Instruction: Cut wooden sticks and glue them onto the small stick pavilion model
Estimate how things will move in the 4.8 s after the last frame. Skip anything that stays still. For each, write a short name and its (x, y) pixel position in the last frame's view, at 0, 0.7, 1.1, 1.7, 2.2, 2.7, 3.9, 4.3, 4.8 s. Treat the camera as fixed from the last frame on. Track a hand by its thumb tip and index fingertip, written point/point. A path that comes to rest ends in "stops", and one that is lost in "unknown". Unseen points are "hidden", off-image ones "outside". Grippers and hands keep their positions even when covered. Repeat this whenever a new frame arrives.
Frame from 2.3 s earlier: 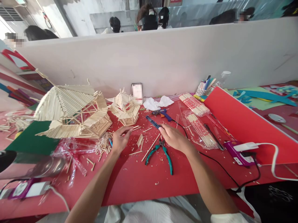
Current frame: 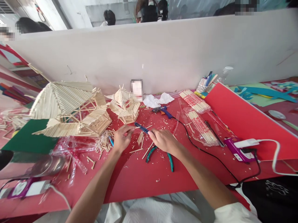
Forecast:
blue cutting pliers: (145, 130) (160, 124) stops
short wooden stick: (136, 128) (135, 126) (131, 124) (122, 123) (123, 121) (124, 119) stops
left hand: (133, 129)/(136, 129) (132, 128)/(134, 128) (128, 125)/(130, 124) (122, 123)/(123, 119) (121, 126)/(122, 117) (125, 119)/(124, 116) stops
right hand: (149, 132)/(153, 138) (160, 128)/(167, 121) (145, 134)/(140, 124) (133, 132)/(126, 119) (132, 127)/(127, 116) (132, 126)/(127, 116) (133, 125)/(126, 114) (133, 125)/(127, 113) (135, 125)/(128, 112)

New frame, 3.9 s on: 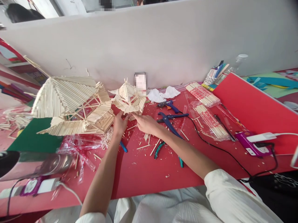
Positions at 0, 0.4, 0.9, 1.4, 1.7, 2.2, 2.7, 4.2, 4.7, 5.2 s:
blue hot glue gun: (169, 105) (169, 105) (169, 105) (169, 105) (169, 105) (169, 105) (169, 105) (169, 105) (168, 105) (175, 97)
short wooden stick: (128, 115) (129, 114) (130, 114) (129, 114) (128, 115) (129, 118) (133, 119) (144, 121) stops
left hand: (130, 114)/(129, 114) (130, 114)/(130, 113) (130, 114)/(129, 113) (129, 117)/(129, 114) (126, 119)/(126, 119) (130, 120)/(131, 118) (131, 121)/(135, 118) (145, 122)/(143, 123) stops
right hand: (138, 121)/(130, 111) (139, 121)/(132, 110) (140, 122)/(133, 108) (140, 122)/(132, 108) (140, 122)/(133, 108) (139, 127)/(131, 112) (140, 129)/(131, 115) (147, 123)/(146, 123) (171, 108)/(174, 106) (182, 102)/(181, 99)

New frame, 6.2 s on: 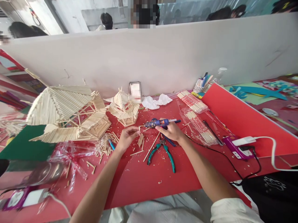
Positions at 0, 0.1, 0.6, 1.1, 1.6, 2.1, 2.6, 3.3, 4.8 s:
blue hot glue gun: (158, 123) (158, 123) (158, 123) (159, 122) (158, 122) (161, 127) (156, 136) (155, 136) (158, 127)
left hand: (141, 132)/(140, 131) (142, 132)/(141, 132) (142, 132)/(141, 131) (141, 132)/(140, 131) (141, 132)/(139, 131) (139, 131)/(137, 130) (136, 129)/(134, 129) stops
right hand: (156, 126)/(155, 125) (155, 126)/(155, 125) (155, 127)/(155, 127) (155, 126)/(154, 126) (155, 125)/(153, 125) (157, 132)/(161, 132) (153, 139)/(157, 136) (152, 139)/(157, 136) (153, 133)/(156, 132)

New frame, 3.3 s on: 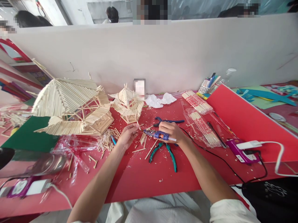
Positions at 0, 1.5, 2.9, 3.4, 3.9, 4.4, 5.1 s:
blue hot glue gun: (158, 134) (162, 126) hidden (169, 111) stops
short wooden stick: (139, 126) (139, 126) (134, 121) stops
left hand: (140, 127)/(138, 126) (139, 126)/(137, 125) (134, 120)/(131, 120) stops
right hand: (155, 137)/(160, 135) (157, 131)/(160, 131) unknown

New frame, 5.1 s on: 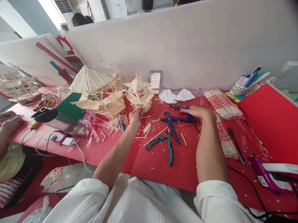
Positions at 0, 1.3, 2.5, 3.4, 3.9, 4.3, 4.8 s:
left hand: (142, 107)/(139, 108) (142, 107)/(140, 107) (142, 107)/(140, 108) (141, 111)/(141, 107) (141, 108)/(142, 106) (132, 112)/(132, 110) (135, 111)/(136, 108)
right hand: (180, 110)/(186, 112) (180, 110)/(185, 112) (179, 110)/(185, 113) (180, 110)/(185, 114) (179, 110)/(185, 115) (180, 110)/(187, 116) (179, 105)/(184, 107)

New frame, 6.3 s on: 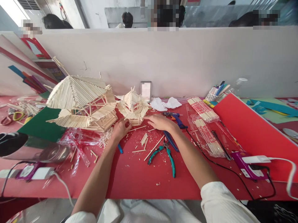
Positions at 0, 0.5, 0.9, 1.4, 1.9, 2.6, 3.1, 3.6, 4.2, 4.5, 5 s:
left hand: (130, 124)/(130, 124) (131, 124)/(131, 123) (129, 124)/(130, 123) (128, 130)/(128, 131) (122, 128)/(121, 129) (126, 134)/(127, 133) (127, 135)/(128, 134) (128, 133)/(132, 133) stops
right hand: (149, 122)/(141, 118) (155, 123)/(150, 124) (150, 126)/(146, 128) (146, 128)/(143, 127) (156, 124)/(158, 126) (196, 110)/(198, 114) unknown

